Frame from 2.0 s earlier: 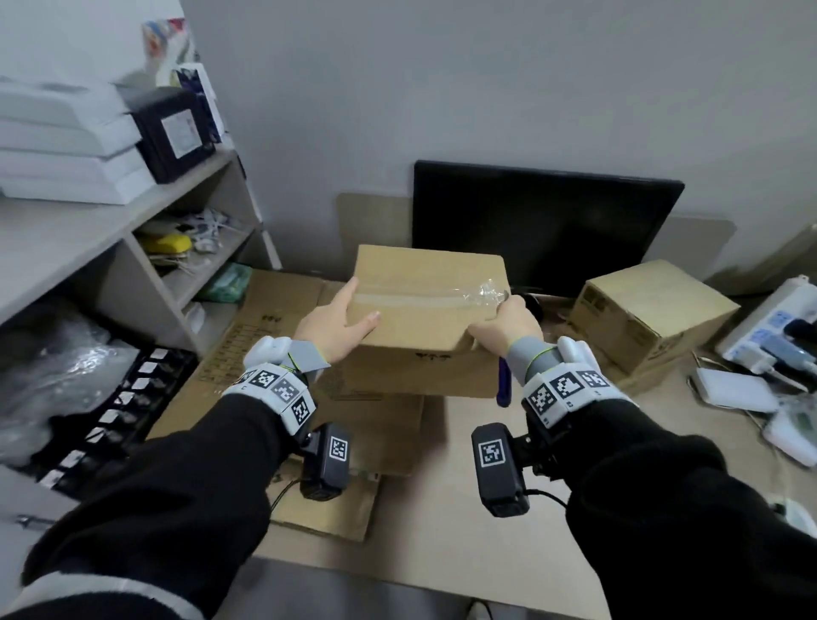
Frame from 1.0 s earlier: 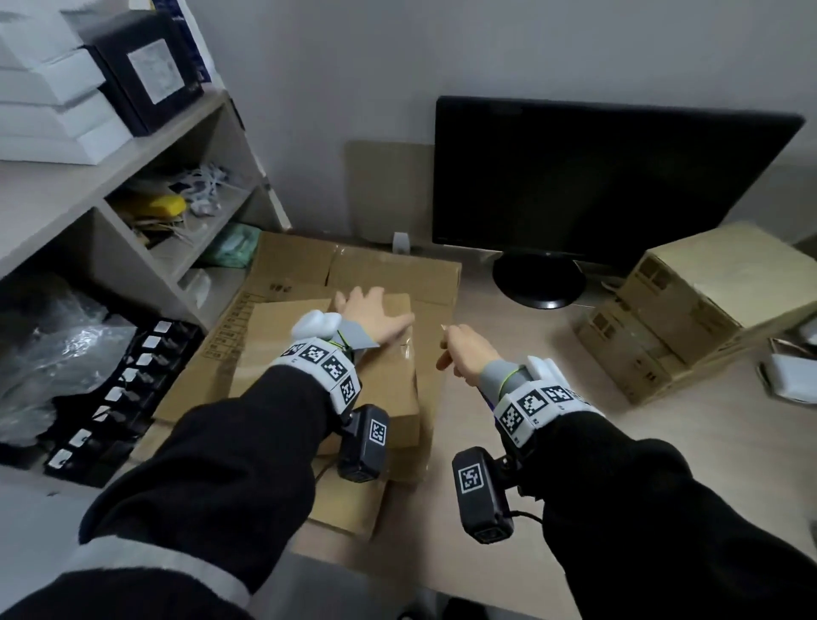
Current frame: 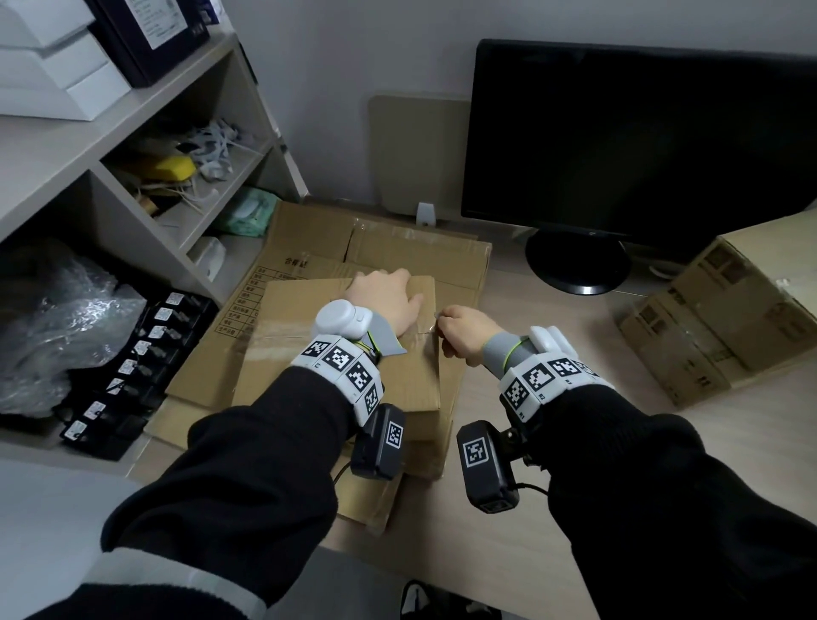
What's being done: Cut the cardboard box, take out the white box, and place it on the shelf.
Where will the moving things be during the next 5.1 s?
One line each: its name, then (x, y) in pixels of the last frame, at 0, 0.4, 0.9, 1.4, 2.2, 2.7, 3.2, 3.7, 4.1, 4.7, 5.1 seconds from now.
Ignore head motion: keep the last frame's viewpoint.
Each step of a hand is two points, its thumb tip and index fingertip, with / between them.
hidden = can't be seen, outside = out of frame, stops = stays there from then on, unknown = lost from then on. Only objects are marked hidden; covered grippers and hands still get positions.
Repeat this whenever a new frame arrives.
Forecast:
brown cardboard box: (340, 352) (340, 348) (339, 357) (355, 338) (345, 360) (344, 361) (345, 361) (344, 361) (344, 361) (330, 378) (340, 394)
left hand: (415, 291)/(402, 280) (419, 292)/(406, 281) (447, 355)/(435, 292) (383, 332)/(344, 283) (441, 303)/(397, 276) (414, 292)/(396, 278) (418, 292)/(396, 281) (419, 292)/(397, 280) (420, 292)/(397, 278) (444, 412)/(456, 337) (340, 334)/(306, 290)
right hand: (442, 318)/(439, 332) (452, 354)/(450, 361) (491, 309)/(481, 326) (449, 275)/(443, 290) (445, 311)/(444, 325) (436, 316)/(437, 333) (437, 317)/(437, 333) (442, 337)/(439, 349) (448, 364)/(451, 381) (493, 310)/(479, 321) (425, 323)/(413, 335)

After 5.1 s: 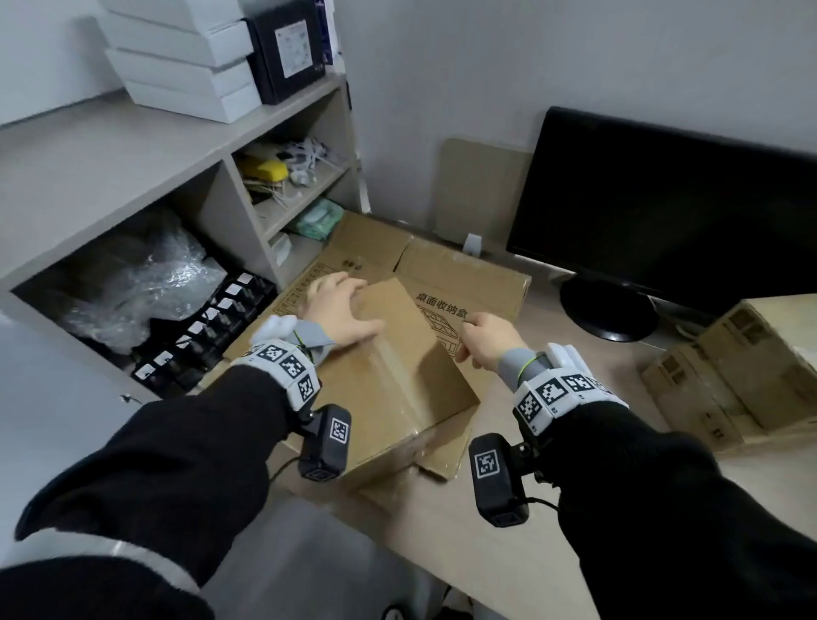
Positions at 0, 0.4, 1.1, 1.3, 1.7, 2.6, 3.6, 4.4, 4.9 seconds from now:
brown cardboard box: (380, 380) (368, 388) (352, 387) (351, 386) (349, 386) (343, 386) (358, 384) (353, 385) (362, 387)
purple craft knife: hidden hidden hidden hidden hidden hidden (361, 359) (378, 399) (451, 466)
left hand: (393, 325)/(366, 286) (370, 336)/(326, 306) (327, 319)/(323, 313) (328, 320)/(324, 311) (329, 317)/(324, 310) (325, 322)/(323, 309) (323, 322)/(321, 310) (372, 367)/(323, 330) (371, 367)/(322, 330)
right hand: (467, 328)/(454, 338) (391, 322)/(393, 327) (337, 306)/(356, 306) (340, 303)/(357, 301) (343, 300)/(349, 302) (345, 321)/(348, 313) (371, 370)/(376, 373) (390, 411)/(389, 406) (409, 440)/(411, 450)

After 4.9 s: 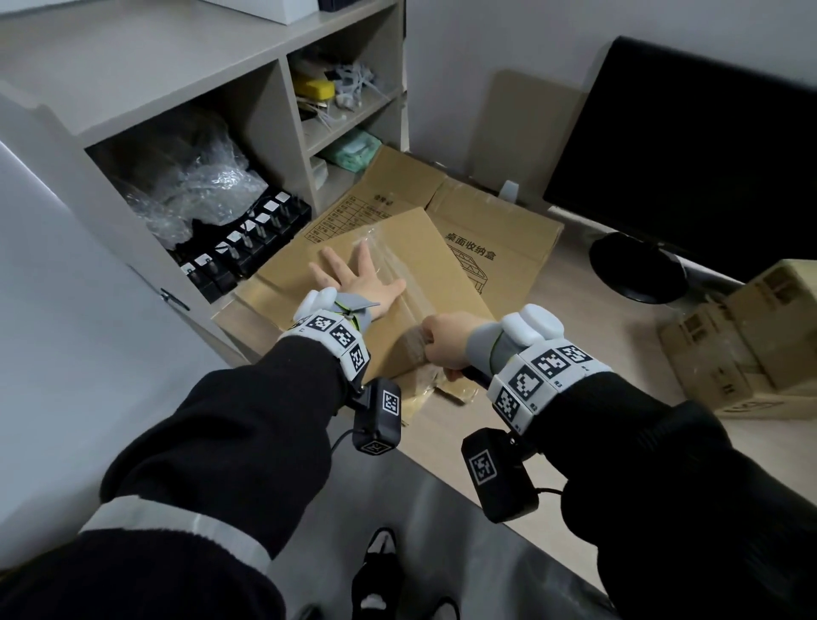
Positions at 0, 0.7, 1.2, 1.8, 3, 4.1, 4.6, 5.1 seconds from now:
brown cardboard box: (389, 300) (400, 295) (399, 302) (454, 239) (450, 254) (448, 276) (459, 259) (451, 277)
purple craft knife: (467, 372) (487, 376) (528, 328) (578, 269) hidden hidden (526, 242) (533, 275)
left hand: (401, 281)/(358, 241) (406, 283)/(367, 248) (322, 254)/(330, 233) (378, 169)/(374, 127) (392, 205)/(374, 217) (405, 330)/(396, 299) (481, 217)/(467, 227) (443, 281)/(403, 259)
right hand: (432, 344)/(432, 355) (453, 326)/(446, 343) (414, 311)/(455, 319) (558, 236)/(564, 232) (533, 223)/(537, 270) (475, 314)/(519, 286) (501, 270)/(521, 249) (508, 253)/(522, 243)

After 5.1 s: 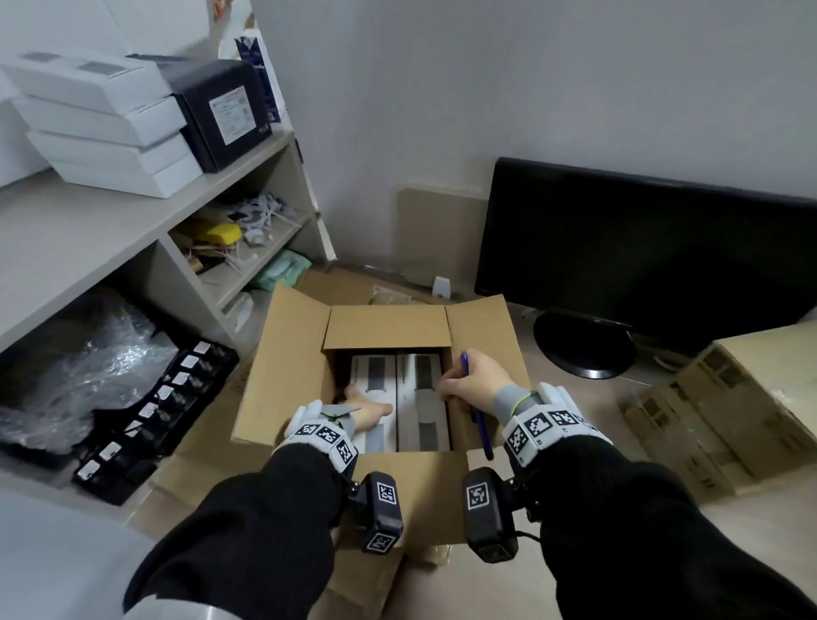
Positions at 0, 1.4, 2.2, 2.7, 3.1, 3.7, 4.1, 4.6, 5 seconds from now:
brown cardboard box: (393, 409) (393, 409) (393, 409) (393, 409) (393, 409) (387, 391) (389, 405) (390, 404) (377, 419)
purple craft knife: (476, 409) (337, 297) (197, 233) (178, 239) (338, 255) (499, 395) (477, 374) (474, 374) (420, 280)
white product box: (374, 399) (245, 228) (125, 212) (93, 197) (74, 198) stops
white product box: (423, 403) (423, 403) (423, 403) (423, 403) (423, 403) (423, 396) (424, 400) (422, 397) (376, 368)
left hand: (390, 412)/(344, 391) (231, 225)/(176, 199) (114, 204)/(62, 195) (106, 212)/(69, 167) (258, 199)/(258, 189) (426, 393)/(409, 389) (423, 424)/(398, 402) (426, 421)/(399, 404) (373, 358)/(377, 355)
right hand: (446, 387)/(456, 376) (278, 280)/(319, 276) (163, 204)/(175, 202) (160, 212)/(141, 199) (321, 221)/(318, 217) (485, 360)/(492, 337) (454, 397)/(487, 363) (450, 398)/(487, 365) (403, 308)/(432, 290)

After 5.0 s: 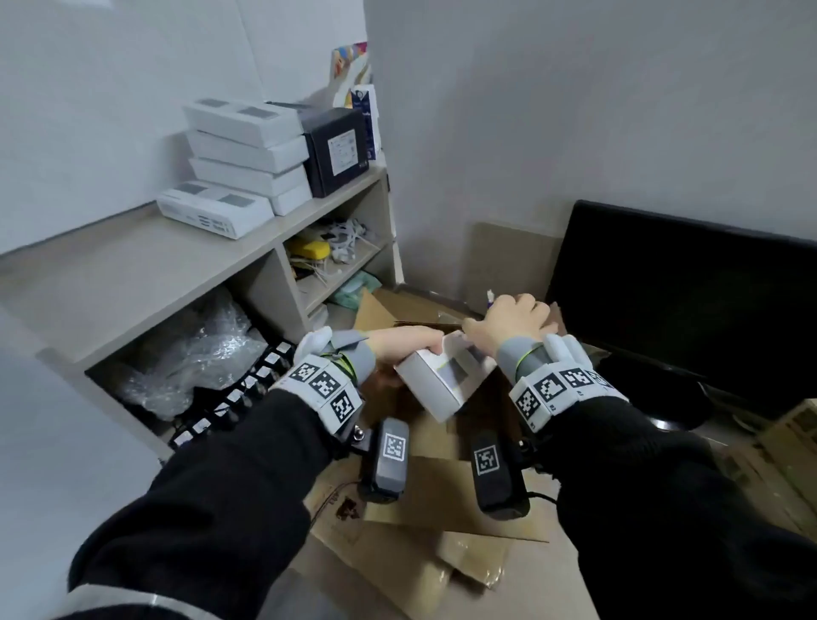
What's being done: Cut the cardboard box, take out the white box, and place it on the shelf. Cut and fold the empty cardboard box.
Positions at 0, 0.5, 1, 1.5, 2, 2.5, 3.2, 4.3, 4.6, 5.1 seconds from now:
brown cardboard box: (440, 428) (440, 428) (440, 428) (440, 428) (440, 428) (440, 428) (447, 394) (455, 331) (445, 339) (468, 357)
purple craft knife: (490, 300) (348, 272) (233, 227) (249, 230) (370, 245) (596, 398) (603, 452) (557, 425) (580, 370) (612, 393)
white product box: (446, 373) (262, 218) (192, 195) (211, 190) (199, 184) stops
left hand: (447, 362)/(445, 364) (231, 204)/(253, 198) (165, 193)/(167, 185) (209, 170)/(176, 188) (296, 126)/(278, 121) (522, 392)/(514, 374) (485, 509)/(482, 468) (387, 255)/(421, 263) (354, 268)/(383, 275) (367, 307)/(365, 307)
right hand: (472, 324)/(499, 311) (304, 217)/(329, 231) (185, 191)/(213, 200) (223, 202)/(228, 203) (353, 219)/(352, 221) (569, 356)/(581, 357) (568, 368)/(568, 391) (526, 350)/(547, 380) (533, 321)/(572, 335) (578, 341)/(583, 357)

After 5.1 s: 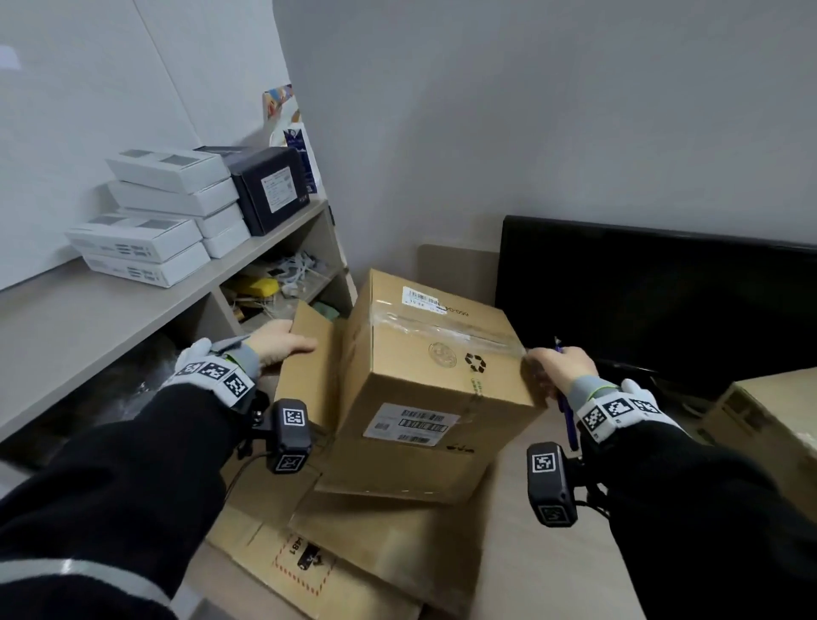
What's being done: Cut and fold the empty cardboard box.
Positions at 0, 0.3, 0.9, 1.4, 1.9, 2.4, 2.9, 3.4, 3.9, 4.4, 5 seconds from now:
brown cardboard box: (421, 384) (444, 391) (436, 416) (437, 422) (435, 431) (443, 438) (432, 426) (433, 431) (432, 435) stops
purple craft knife: (566, 403) (559, 327) (553, 427) (549, 436) (544, 444) (547, 464) (558, 437) (552, 419) (531, 401) (525, 403) (522, 399)
left hand: (316, 344)/(314, 344) (332, 394)/(322, 400) (413, 355)/(391, 335) (410, 354)/(399, 343) (413, 393)/(398, 358) (446, 407)/(459, 363) (502, 365)/(491, 356) (511, 370)/(489, 363) (509, 366)/(489, 364) stops
right hand: (528, 355)/(534, 370) (534, 327)/(556, 349) (503, 349)/(523, 373) (502, 352)/(524, 378) (494, 389)/(510, 412) (496, 400)/(515, 424) (507, 392)/(524, 406) (528, 373)/(524, 391) (523, 380)/(521, 398) (518, 387)/(518, 409) (520, 385)/(522, 411)

